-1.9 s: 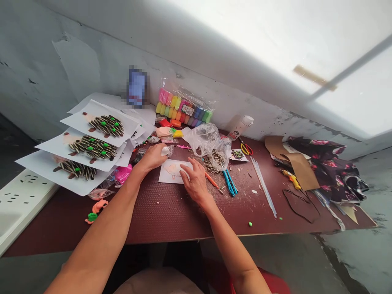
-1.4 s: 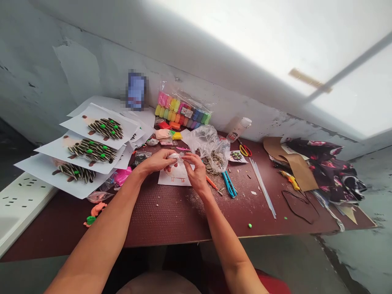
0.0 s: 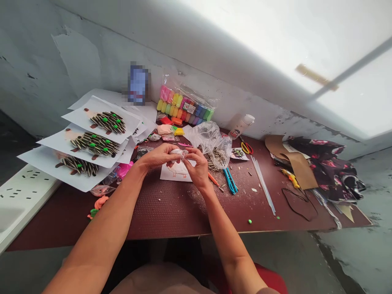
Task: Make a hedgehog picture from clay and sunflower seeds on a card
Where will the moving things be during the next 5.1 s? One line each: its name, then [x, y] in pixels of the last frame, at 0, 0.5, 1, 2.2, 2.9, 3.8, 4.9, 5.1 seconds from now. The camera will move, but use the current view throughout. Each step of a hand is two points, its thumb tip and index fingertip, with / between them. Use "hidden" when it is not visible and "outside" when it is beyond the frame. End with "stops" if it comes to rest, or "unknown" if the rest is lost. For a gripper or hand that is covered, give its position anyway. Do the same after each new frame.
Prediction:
small plastic bag of white clay: [178, 153] [178, 153] [168, 144] [161, 142] [161, 142] [161, 142] [164, 145] [166, 144]
left hand: [186, 158]/[179, 160] [185, 158]/[178, 161] [166, 148]/[169, 143] [166, 156]/[172, 157] [165, 155]/[171, 156] [165, 155]/[171, 156] [157, 146]/[163, 138] [161, 146]/[166, 142]
right hand: [182, 156]/[180, 158] [182, 157]/[182, 160] [188, 170]/[185, 170] [189, 176]/[182, 169] [190, 179]/[180, 172] [196, 175]/[189, 167] [191, 171]/[187, 169] [191, 169]/[187, 165]

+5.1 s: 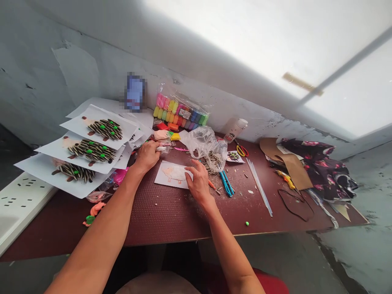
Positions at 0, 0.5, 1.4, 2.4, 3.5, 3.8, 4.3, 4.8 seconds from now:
small plastic bag of white clay: [162, 149] [176, 159] [179, 160] [166, 149] stops
left hand: [158, 151]/[162, 147] [179, 163]/[178, 164] [182, 165]/[183, 161] [165, 152]/[167, 148] [163, 156]/[164, 154] [163, 156]/[164, 154] [162, 155]/[165, 153] [162, 150]/[166, 147]
right hand: [187, 173]/[183, 169] [185, 163]/[179, 160] [181, 165]/[181, 166] [189, 172]/[186, 172] [186, 172]/[183, 171] [186, 173]/[182, 174] [192, 174]/[185, 172] [191, 180]/[182, 175]

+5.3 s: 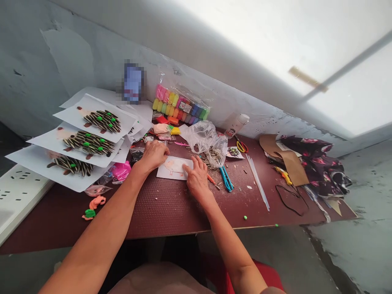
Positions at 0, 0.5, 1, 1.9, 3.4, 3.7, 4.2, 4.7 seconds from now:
small plastic bag of white clay: hidden hidden hidden hidden hidden [164, 147] [165, 146] [157, 143]
left hand: [165, 155]/[169, 156] [164, 155]/[168, 157] [164, 155]/[168, 157] [162, 154]/[166, 156] [164, 152]/[167, 153] [159, 144]/[162, 134] [165, 150]/[166, 143] [163, 155]/[167, 157]
right hand: [188, 171]/[182, 167] [190, 168]/[182, 161] [184, 170]/[176, 164] [180, 175]/[171, 170] [192, 172]/[186, 169] [191, 172]/[183, 165] [190, 171]/[181, 164] [187, 170]/[178, 164]

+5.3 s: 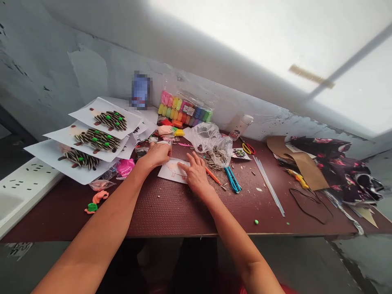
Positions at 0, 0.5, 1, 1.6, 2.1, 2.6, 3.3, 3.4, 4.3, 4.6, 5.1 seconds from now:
small plastic bag of white clay: [161, 142] [161, 142] [161, 142] [161, 142] [166, 146] [180, 144] [191, 158] stops
left hand: [165, 157]/[169, 159] [165, 157]/[168, 159] [164, 157]/[170, 158] [164, 157]/[170, 158] [163, 145]/[165, 140] [179, 146]/[180, 147] [190, 159]/[189, 159] [191, 161]/[190, 161] [190, 161]/[186, 162] [197, 163]/[191, 162] [197, 160]/[193, 161]
right hand: [185, 169]/[177, 164] [196, 168]/[186, 161] [197, 169]/[189, 165] [197, 171]/[190, 171] [202, 168]/[193, 166] [197, 164]/[193, 159] [196, 162]/[193, 160] [196, 162]/[194, 160] [192, 166]/[190, 163] [194, 164]/[192, 164] [194, 163]/[193, 162]

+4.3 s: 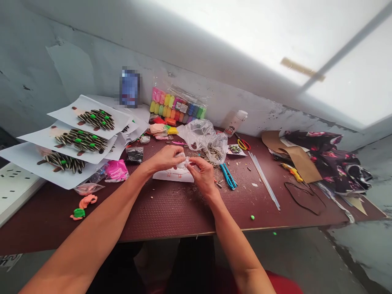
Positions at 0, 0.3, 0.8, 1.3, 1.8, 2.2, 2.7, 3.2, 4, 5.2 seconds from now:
small plastic bag of white clay: [183, 160] [183, 160] [182, 157] [183, 158] [182, 159] [181, 159] [159, 147] [141, 148] stops
left hand: [184, 160]/[179, 161] [191, 161]/[184, 160] [190, 158]/[187, 158] [190, 160]/[188, 157] [188, 162]/[185, 161] [189, 162]/[186, 160] [159, 144]/[161, 141] [164, 149]/[168, 151] [163, 156]/[168, 157] [171, 175]/[184, 160]
right hand: [186, 164]/[184, 161] [188, 162]/[186, 162] [187, 161]/[187, 160] [189, 161]/[188, 158] [189, 162]/[186, 165] [188, 163]/[187, 165] [191, 162]/[189, 164] [186, 165]/[185, 166] [189, 171]/[182, 167] [188, 172]/[180, 167]

